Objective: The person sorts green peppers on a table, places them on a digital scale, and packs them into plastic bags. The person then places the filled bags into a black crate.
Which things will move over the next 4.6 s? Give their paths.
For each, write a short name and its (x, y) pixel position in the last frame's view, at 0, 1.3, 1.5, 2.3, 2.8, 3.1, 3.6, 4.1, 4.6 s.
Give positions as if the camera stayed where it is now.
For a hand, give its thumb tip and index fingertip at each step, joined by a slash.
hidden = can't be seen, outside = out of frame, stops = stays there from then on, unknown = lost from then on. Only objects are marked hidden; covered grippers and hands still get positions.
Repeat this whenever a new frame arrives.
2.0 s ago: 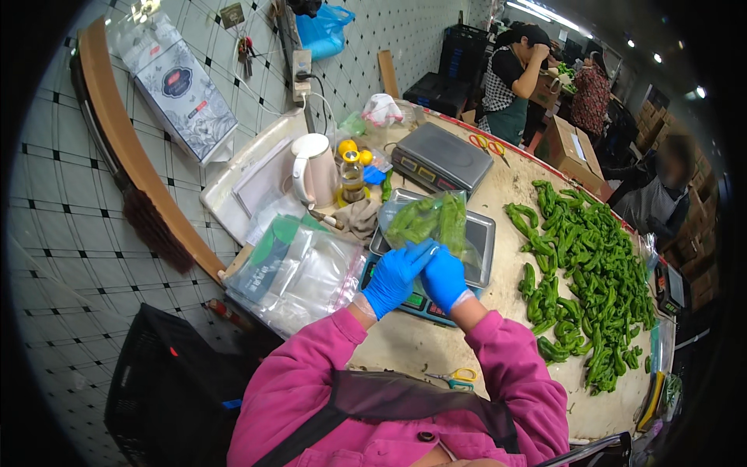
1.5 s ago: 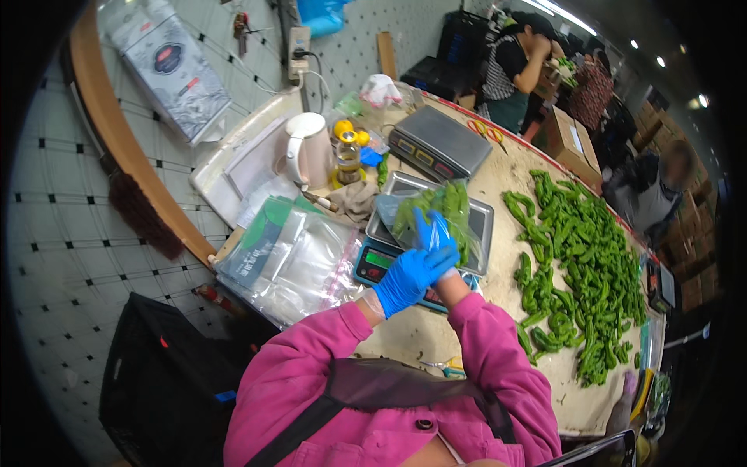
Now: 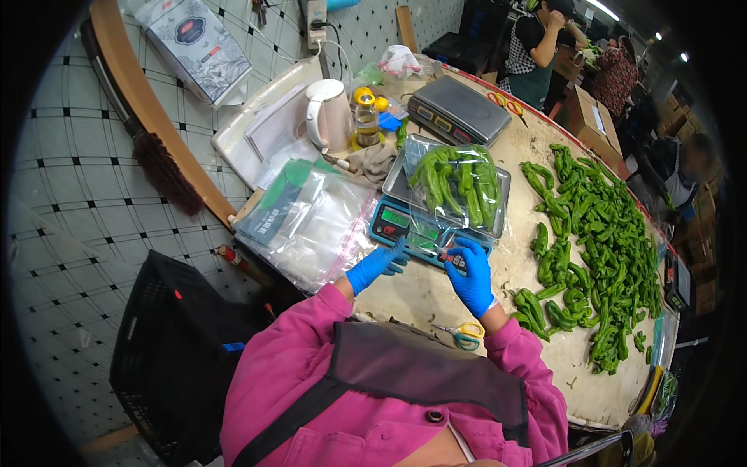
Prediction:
clear plastic bag of green peppers: (453, 189) (455, 188) (450, 187) (466, 185) (439, 268) (434, 279) (427, 303) stops
left hand: (403, 240)/(410, 259) (400, 225)/(406, 237) (375, 210)/(380, 223) (415, 137)/(430, 121) (403, 217)/(417, 222) (406, 221)/(419, 221) (379, 290)/(385, 287) (396, 328)/(414, 315) (405, 310)/(372, 269)
right hand: (448, 263)/(452, 251) (519, 388)/(519, 387) (513, 366)/(517, 355) (549, 177)/(536, 166) (526, 263)/(503, 267) (528, 264)/(503, 267) (478, 323)/(475, 317) (437, 337)/(463, 316) (431, 324)/(470, 303)

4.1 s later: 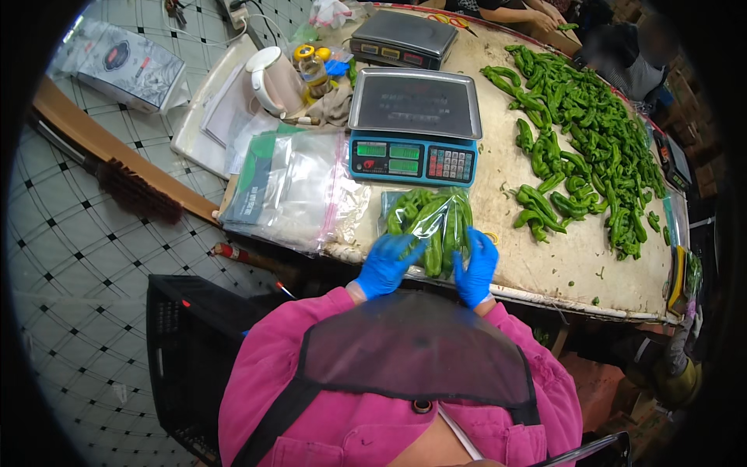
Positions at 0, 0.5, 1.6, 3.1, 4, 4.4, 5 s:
clear plastic bag of green peppers: (430, 228) (429, 227) (217, 270) hidden hidden hidden hidden
long broad green pepper: hidden hidden hidden hidden (551, 167) (578, 185) (541, 208)
left hand: (408, 259)/(421, 239) (411, 239)/(364, 211) (178, 322)/(187, 296) (452, 202)/(453, 183) (494, 227)/(496, 219) (533, 216)/(533, 217) (529, 202)/(528, 208)
right hand: (451, 256)/(470, 226) (442, 245)/(474, 213) (330, 223)/(318, 222) (546, 244)/(545, 236) (545, 160)/(552, 165) (580, 202)/(582, 188) (558, 230)/(548, 219)

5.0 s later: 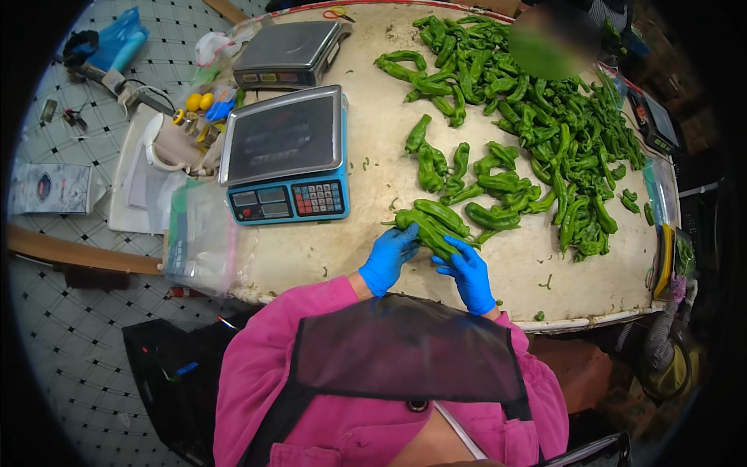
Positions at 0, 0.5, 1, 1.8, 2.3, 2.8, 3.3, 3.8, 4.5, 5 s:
long broad green pepper: (427, 232) (430, 242) (397, 222) (273, 143) stops
plump straight green pepper: (442, 216) (442, 216) (442, 216) (443, 234) (443, 252) (554, 246) (640, 238) stops
bent tapered green pepper: (490, 218) (490, 218) (490, 218) (490, 218) (490, 218) (490, 218) (466, 228) (444, 234) (442, 247) (295, 142)
left hand: (414, 225)/(419, 229) (415, 235)/(419, 231) (389, 219)/(397, 207) (422, 247)/(432, 210) (421, 245)/(428, 233) (417, 254)/(425, 248) (432, 252)/(438, 243) (422, 239)/(437, 230) (430, 269)/(440, 255) (292, 170)/(280, 140)
right hand: (455, 255)/(449, 238) (464, 253)/(443, 264) (444, 242)/(432, 250) (456, 252)/(461, 231) (466, 252)/(455, 252) (533, 219)/(531, 220) (476, 251)/(487, 242) (455, 261)/(468, 247) (457, 248)/(472, 216) (487, 185)/(494, 169)

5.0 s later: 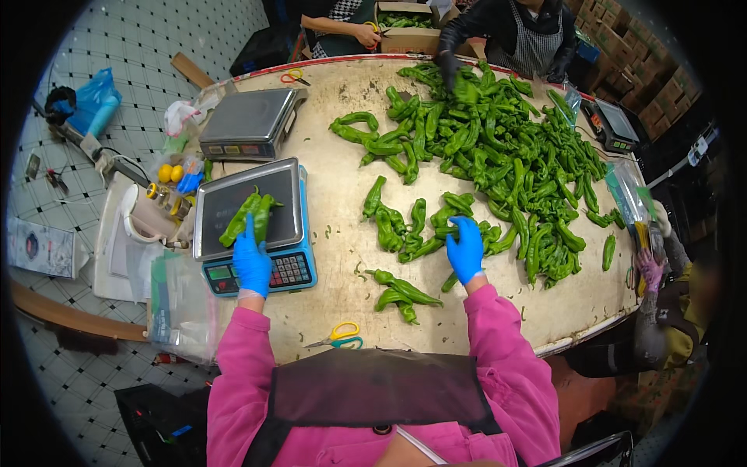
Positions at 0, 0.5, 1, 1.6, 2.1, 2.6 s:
green pepper with curled tip: (453, 231) (448, 244) (417, 302) (407, 297) stops
left hand: (261, 244)/(247, 215) (325, 268)/(320, 241) (396, 313)/(400, 294) (385, 316)/(386, 291) (370, 300)/(389, 314) (376, 301)/(397, 318)
right hand: (447, 236)/(451, 220) (440, 252)/(445, 244) (441, 294)/(427, 285) (431, 306)/(432, 267) (440, 284)/(430, 287) (439, 278)/(428, 288)

